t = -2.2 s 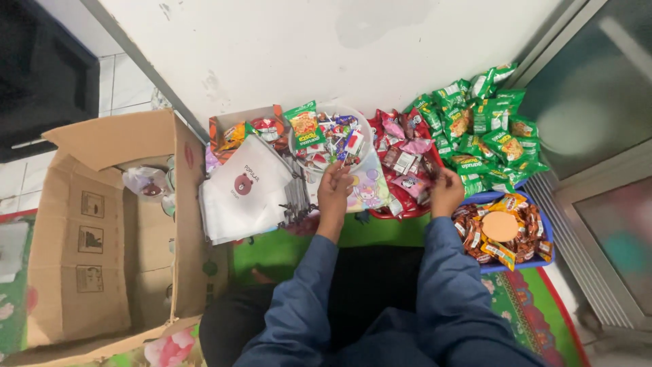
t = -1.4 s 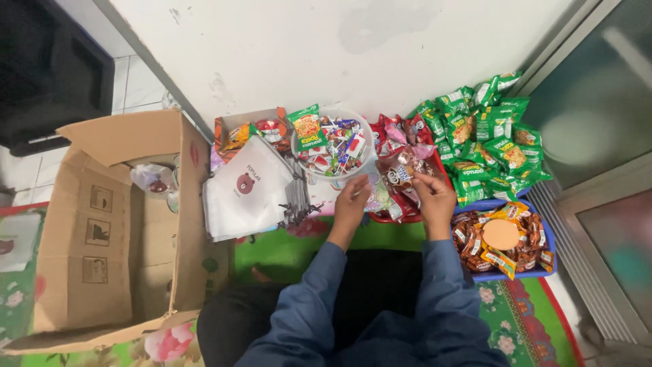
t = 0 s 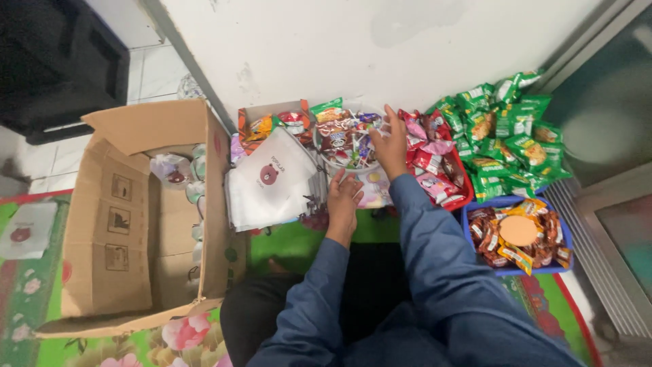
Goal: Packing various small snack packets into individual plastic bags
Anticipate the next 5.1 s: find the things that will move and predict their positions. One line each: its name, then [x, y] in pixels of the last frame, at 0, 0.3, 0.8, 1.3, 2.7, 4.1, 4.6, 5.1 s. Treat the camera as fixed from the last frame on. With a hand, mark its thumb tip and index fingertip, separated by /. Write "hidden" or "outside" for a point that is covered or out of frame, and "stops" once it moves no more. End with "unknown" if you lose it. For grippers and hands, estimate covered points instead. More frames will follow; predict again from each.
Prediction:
green peanut snack packet: [328, 111] [328, 111] [328, 111] [328, 111] [312, 114] [333, 147] [321, 163] [300, 153]
small brown wafer packet: hidden hidden [485, 217] [477, 197] hidden hidden hidden hidden
frosted drawstring bag with bear print: [274, 171] [274, 171] [274, 171] [274, 171] [270, 164] [272, 157] [287, 157] [293, 151]
left hand: [351, 180]/[342, 170] [396, 188]/[391, 176] [407, 196]/[404, 183] [389, 196]/[387, 187] [299, 186]/[261, 159] [302, 157]/[291, 151] [311, 160]/[306, 151] [322, 167]/[320, 154]
right hand: [371, 131]/[387, 106] [475, 195]/[486, 190] [486, 214]/[485, 223] [469, 192]/[486, 183] [328, 108]/[322, 100] [344, 153]/[357, 152] [330, 169]/[350, 149] [338, 156]/[324, 156]

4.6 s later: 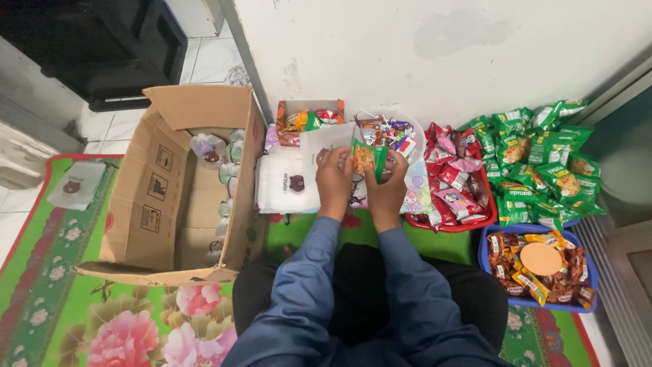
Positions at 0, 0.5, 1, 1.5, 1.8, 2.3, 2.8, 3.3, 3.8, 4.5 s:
green peanut snack packet: [367, 160] [353, 147] [344, 149] [336, 150] [321, 149] [313, 149] [314, 145] [314, 150] [324, 142] [325, 146]
brown panda biscuit packet: [373, 133] [373, 133] [373, 133] [373, 133] [373, 133] [374, 133] [384, 128] [345, 157] [335, 159] [336, 164]
frosted drawstring bag with bear print: [328, 153] [337, 148] [349, 156] [350, 160] [334, 162] [333, 157] [334, 152] [336, 155] stops
left hand: [352, 160]/[348, 150] [361, 168]/[363, 154] [316, 148]/[291, 129] [338, 154]/[333, 146] [317, 153]/[314, 148] [309, 149]/[309, 149] [309, 146]/[307, 144] [315, 150]/[310, 145] [312, 153]/[315, 144] [330, 162]/[326, 152]
right hand: [369, 171]/[393, 154] [381, 159]/[365, 157] [379, 160]/[369, 164] [359, 162]/[355, 158] [357, 168]/[353, 164] [378, 128]/[375, 113] [390, 132]/[414, 120] [371, 152]/[367, 161] [344, 159]/[348, 163] [345, 174]/[365, 177]

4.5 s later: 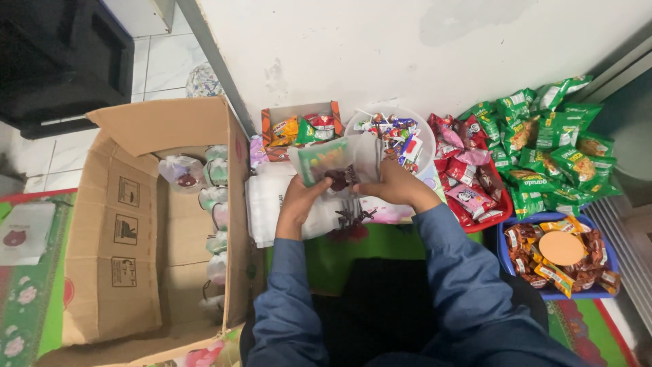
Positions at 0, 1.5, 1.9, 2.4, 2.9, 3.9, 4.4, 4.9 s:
green peanut snack packet: [325, 159] [300, 147] [308, 149] [310, 153] [316, 150] [328, 152] [333, 156] [314, 145]
brown panda biscuit packet: [343, 180] [319, 170] [326, 173] [328, 178] [330, 176] [345, 177] [350, 181] [335, 168]
small brown wafer packet: hidden [398, 132] [370, 154] [371, 160] hidden hidden hidden hidden
frosted drawstring bag with bear print: [338, 164] [323, 153] [328, 157] [329, 161] [334, 158] [346, 164] [348, 167] [338, 151]
left hand: [335, 179]/[327, 166] [299, 160]/[306, 158] [306, 164]/[308, 157] [307, 168]/[312, 156] [312, 166]/[314, 153] [335, 184]/[328, 160] [343, 192]/[335, 161] [322, 168]/[323, 152]
right hand: [356, 192]/[376, 191] [421, 134]/[426, 127] [377, 160]/[379, 149] [380, 159]/[382, 152] [381, 157]/[382, 154] [372, 177]/[373, 168] [356, 160]/[358, 162] [362, 166]/[360, 159]

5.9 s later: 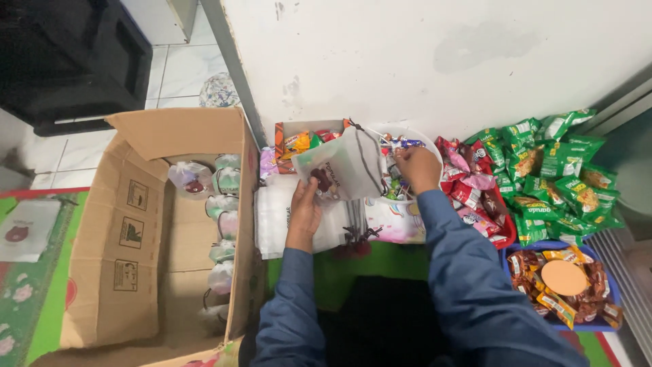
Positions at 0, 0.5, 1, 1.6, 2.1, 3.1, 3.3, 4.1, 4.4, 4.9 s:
brown panda biscuit packet: [327, 181] [333, 182] [349, 171] [403, 198] [382, 208] hidden hidden hidden hidden hidden
frosted drawstring bag with bear print: [341, 167] [342, 165] [357, 152] [404, 190] [389, 192] [378, 188] [379, 197] [417, 207] [407, 212] [313, 203]
lollipop: [392, 144] [379, 137] hidden hidden hidden hidden hidden hidden hidden hidden
left hand: [313, 178]/[315, 168] [320, 178]/[315, 164] [337, 172]/[350, 167] [369, 158]/[357, 137] [343, 152]/[343, 151] [276, 139]/[283, 135] [303, 124]/[311, 128] [408, 183]/[395, 156] [403, 218]/[379, 177] [321, 218]/[277, 165]
right hand: [395, 157]/[401, 160] [375, 162]/[379, 161] [375, 153]/[385, 133] [422, 165]/[437, 152] [431, 171]/[430, 164] [474, 176]/[481, 170] [481, 172]/[489, 168] [423, 205]/[427, 192] [415, 200]/[418, 194] [340, 202]/[340, 190]

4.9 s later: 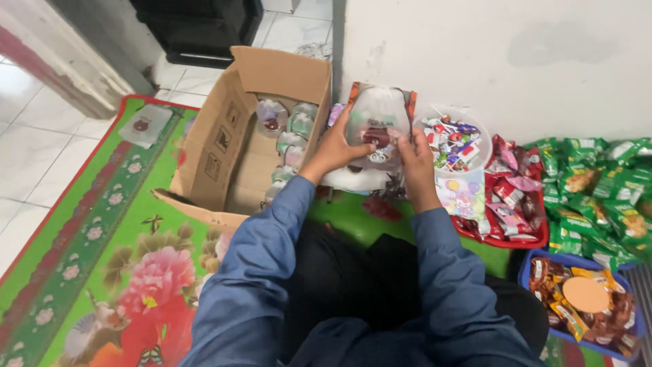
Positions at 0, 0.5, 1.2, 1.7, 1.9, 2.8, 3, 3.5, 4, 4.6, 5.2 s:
frosted drawstring bag with bear print: [378, 127] [261, 96] [258, 125] [272, 127] [271, 123] [267, 130] stops
frosted drawstring bag with bear print: [351, 179] [351, 179] [351, 179] [351, 179] [351, 179] [357, 155] [354, 158] [355, 154] [369, 149] [427, 179] [418, 159]
left hand: [378, 148]/[355, 101] [266, 115]/[242, 84] [258, 137]/[244, 124] [272, 141]/[255, 121] [272, 133]/[247, 113] [384, 152]/[376, 133] [394, 172]/[376, 153] [379, 168]/[377, 155] [394, 140]/[388, 137] [388, 190]/[392, 196] [427, 187]/[423, 180]
right hand: [398, 135]/[400, 127] [287, 157]/[285, 146] [299, 162]/[304, 160] [299, 166]/[305, 163] [300, 166]/[307, 163] [389, 175]/[392, 155] [417, 190]/[421, 173] [428, 186]/[432, 172] [433, 184]/[437, 170] [461, 194]/[467, 181] [417, 196]/[426, 187]

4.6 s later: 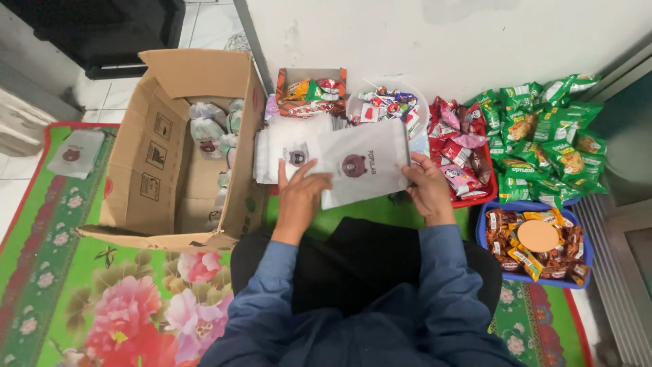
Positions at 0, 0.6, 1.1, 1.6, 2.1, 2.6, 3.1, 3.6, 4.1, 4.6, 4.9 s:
frosted drawstring bag with bear print: [362, 163] [352, 144] [370, 135] [381, 140] [383, 166] [366, 157] [315, 125] stops
green peanut snack packet: hidden hidden hidden hidden hidden hidden [520, 168] [520, 168] [517, 163] [494, 154] [440, 164]
left hand: [325, 182]/[331, 187] [367, 169]/[363, 163] [341, 159]/[341, 155] [388, 184]/[388, 178] [358, 187]/[391, 135] [339, 169]/[371, 135] [314, 142]/[322, 103] [309, 135]/[290, 95] [318, 179]/[296, 151] [354, 177]/[360, 162] [397, 168]/[398, 161]
right hand: [404, 169]/[407, 155] [361, 179]/[368, 169] [400, 164]/[402, 161] [394, 150]/[389, 156] [399, 150]/[385, 148] [387, 163]/[388, 138] [437, 164]/[436, 151] [518, 180]/[528, 177] [506, 166]/[516, 160] [501, 177]/[507, 168] [449, 180]/[458, 163]

